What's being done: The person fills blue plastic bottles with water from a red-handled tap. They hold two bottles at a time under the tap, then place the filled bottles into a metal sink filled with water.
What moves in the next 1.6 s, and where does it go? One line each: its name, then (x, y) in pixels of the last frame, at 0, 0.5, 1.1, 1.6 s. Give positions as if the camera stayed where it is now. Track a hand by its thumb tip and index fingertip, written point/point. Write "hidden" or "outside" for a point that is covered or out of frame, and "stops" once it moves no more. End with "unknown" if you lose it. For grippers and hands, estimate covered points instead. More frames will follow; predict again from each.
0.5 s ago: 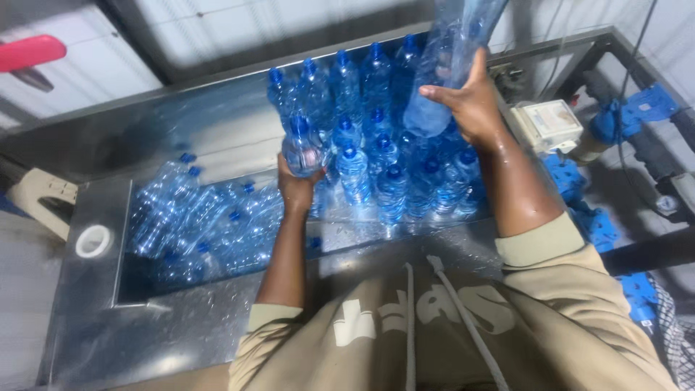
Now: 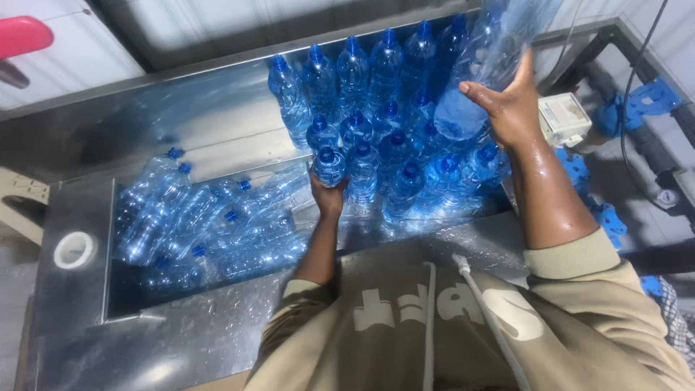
blue plastic bottle: (489, 65) (493, 74) (476, 72) (556, 43)
blue plastic bottle: (280, 189) (277, 190) (238, 120) (514, 52)
left hand: (357, 173)/(313, 150) (281, 173)/(272, 164) (261, 140)/(242, 131) (506, 111)/(475, 49)
right hand: (458, 86)/(524, 38) (466, 85)/(538, 43) (437, 109)/(512, 50) (535, 131)/(488, 46)

